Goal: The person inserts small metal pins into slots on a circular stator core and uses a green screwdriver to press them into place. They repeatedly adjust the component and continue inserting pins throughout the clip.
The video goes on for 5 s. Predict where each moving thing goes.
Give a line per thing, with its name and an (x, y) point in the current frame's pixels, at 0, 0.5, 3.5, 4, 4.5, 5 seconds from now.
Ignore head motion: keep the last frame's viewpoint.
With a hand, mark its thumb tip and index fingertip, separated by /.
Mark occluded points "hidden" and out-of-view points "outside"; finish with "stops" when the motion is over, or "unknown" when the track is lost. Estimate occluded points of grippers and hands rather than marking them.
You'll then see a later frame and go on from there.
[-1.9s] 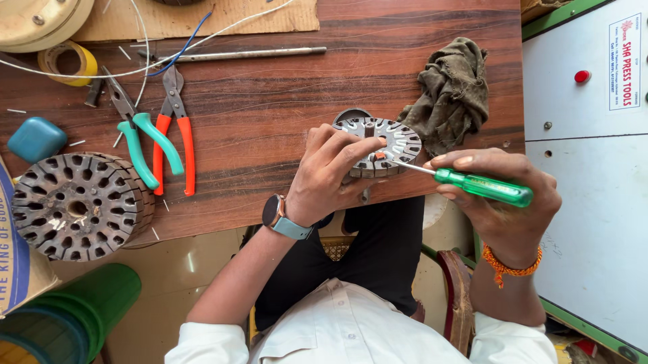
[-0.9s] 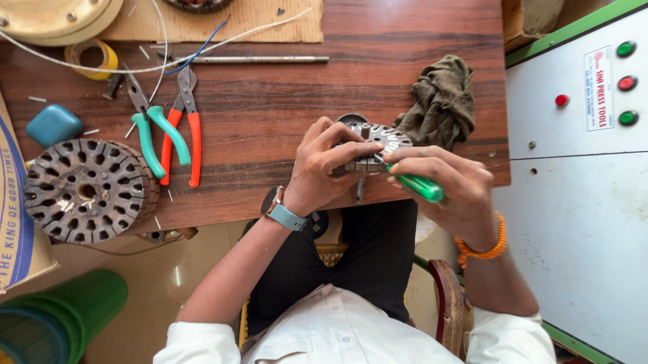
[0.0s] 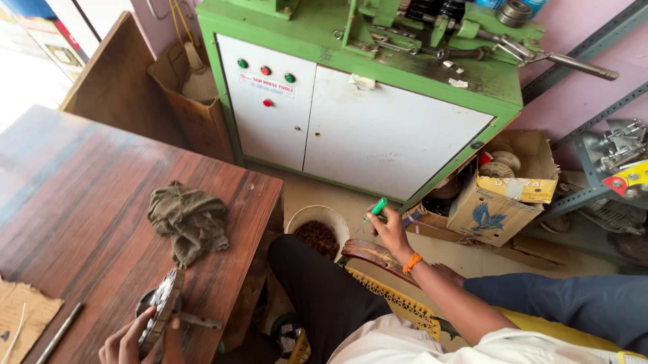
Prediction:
small slotted stator core with shaft: (162, 308) (160, 306) (149, 324) (151, 321) (155, 319) (160, 313)
green-handled screwdriver: (376, 209) (377, 211) (218, 112) (214, 300) (204, 306) (198, 325)
left hand: (175, 313)/(149, 302) (181, 294)/(155, 281) (168, 336)/(135, 328) (175, 324)/(133, 321) (180, 317)/(141, 315) (178, 312)/(150, 309)
right hand: (364, 211)/(364, 208) (367, 212)/(367, 211) (240, 136)/(242, 131) (202, 313)/(202, 299) (189, 317)/(185, 312) (178, 339)/(179, 328)

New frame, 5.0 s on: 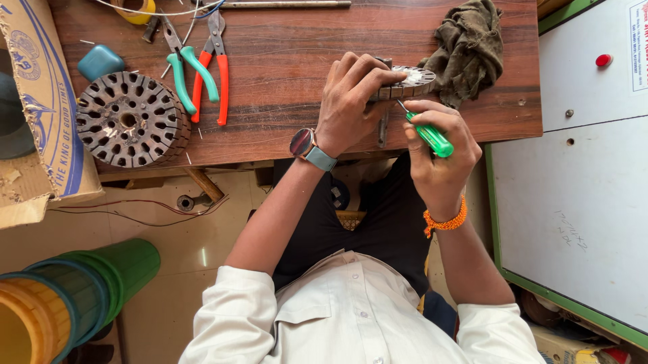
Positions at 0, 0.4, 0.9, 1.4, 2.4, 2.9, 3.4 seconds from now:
green-handled screwdriver: (427, 131) (434, 120) (491, 87) (470, 90) (452, 93) (443, 97) (453, 88)
left hand: (395, 100)/(402, 73) (395, 100)/(403, 73) (394, 106)/(397, 45) (391, 109)/(394, 44) (380, 108)/(402, 72) (388, 111)/(400, 57) (383, 104)/(399, 70)
right hand: (405, 119)/(418, 114) (411, 112)/(424, 104) (469, 90)/(486, 72) (448, 90)/(460, 73) (426, 92)/(435, 80) (418, 94)/(427, 75) (438, 86)/(444, 70)

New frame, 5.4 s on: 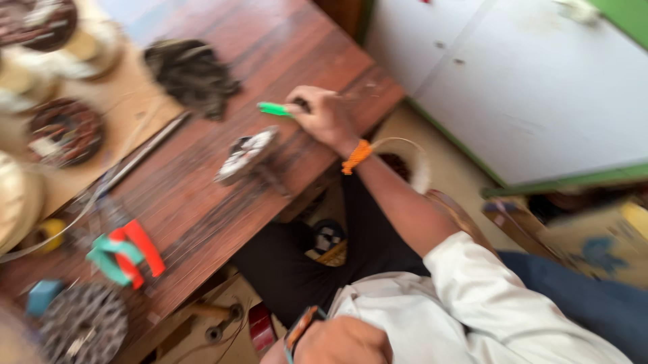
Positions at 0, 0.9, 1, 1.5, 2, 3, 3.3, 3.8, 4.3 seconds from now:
green-handled screwdriver: (278, 110) (283, 129) stops
left hand: outside outside outside outside outside outside (186, 329)/(181, 286) (256, 208)/(254, 199) (253, 212)/(251, 204)
right hand: (289, 105)/(293, 101) (296, 99)/(298, 100) (296, 98)/(297, 99) (291, 112)/(290, 113) (291, 114)/(294, 116) (298, 103)/(296, 104) (310, 109)/(309, 109) (292, 154)/(288, 152) (283, 161)/(275, 154)

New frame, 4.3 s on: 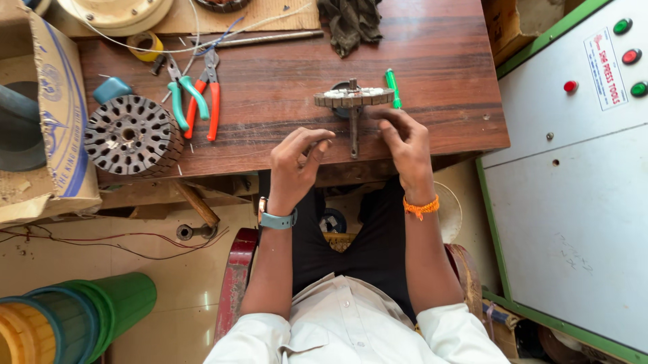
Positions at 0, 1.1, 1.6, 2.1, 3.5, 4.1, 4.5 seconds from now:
left hand: (329, 141)/(332, 134) (359, 131)/(362, 117) (353, 117)/(348, 117) (360, 117)/(357, 118) (360, 114)/(362, 86) (360, 136)/(362, 125) (352, 121)/(353, 119)
right hand: (376, 122)/(372, 112) (376, 144)/(373, 137) (372, 102)/(371, 100) (363, 68)/(360, 65) (378, 138)/(374, 133) (382, 153)/(379, 143) (356, 92)/(364, 91)

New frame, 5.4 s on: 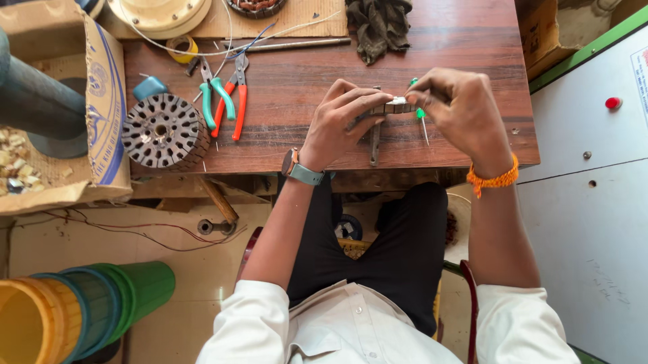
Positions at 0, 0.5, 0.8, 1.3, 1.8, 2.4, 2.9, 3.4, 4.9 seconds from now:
left hand: (383, 121)/(389, 94) (380, 121)/(386, 95) (372, 130)/(390, 111) (372, 150)/(387, 132) (374, 133)/(371, 131) (372, 123)/(370, 125) (382, 122)/(374, 104) (381, 123)/(386, 96) (381, 142)/(380, 133)
right hand: (412, 93)/(412, 91) (386, 130)/(388, 122) (387, 142)/(389, 133) (391, 152)/(391, 147) (401, 143)/(401, 140) (381, 86)/(384, 86) (420, 60)/(420, 60) (404, 118)/(403, 114) (398, 152)/(395, 145)

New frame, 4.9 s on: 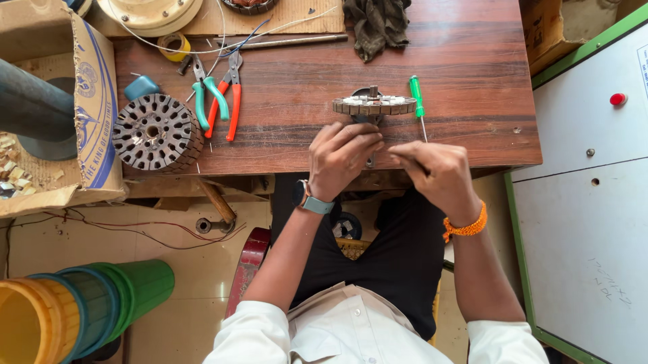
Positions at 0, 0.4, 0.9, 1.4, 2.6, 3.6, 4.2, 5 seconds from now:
left hand: (378, 143)/(377, 134) (366, 124)/(365, 124) (368, 118)/(365, 120) (379, 122)/(381, 93) (380, 140)/(375, 135) (377, 130)/(368, 119) (381, 126)/(385, 99) (367, 109)/(378, 74)
right hand: (395, 153)/(392, 146) (376, 99)/(381, 94) (382, 74)/(386, 73) (409, 86)/(408, 84) (398, 145)/(398, 139) (391, 69)/(394, 66) (399, 106)/(399, 101) (388, 136)/(389, 133)

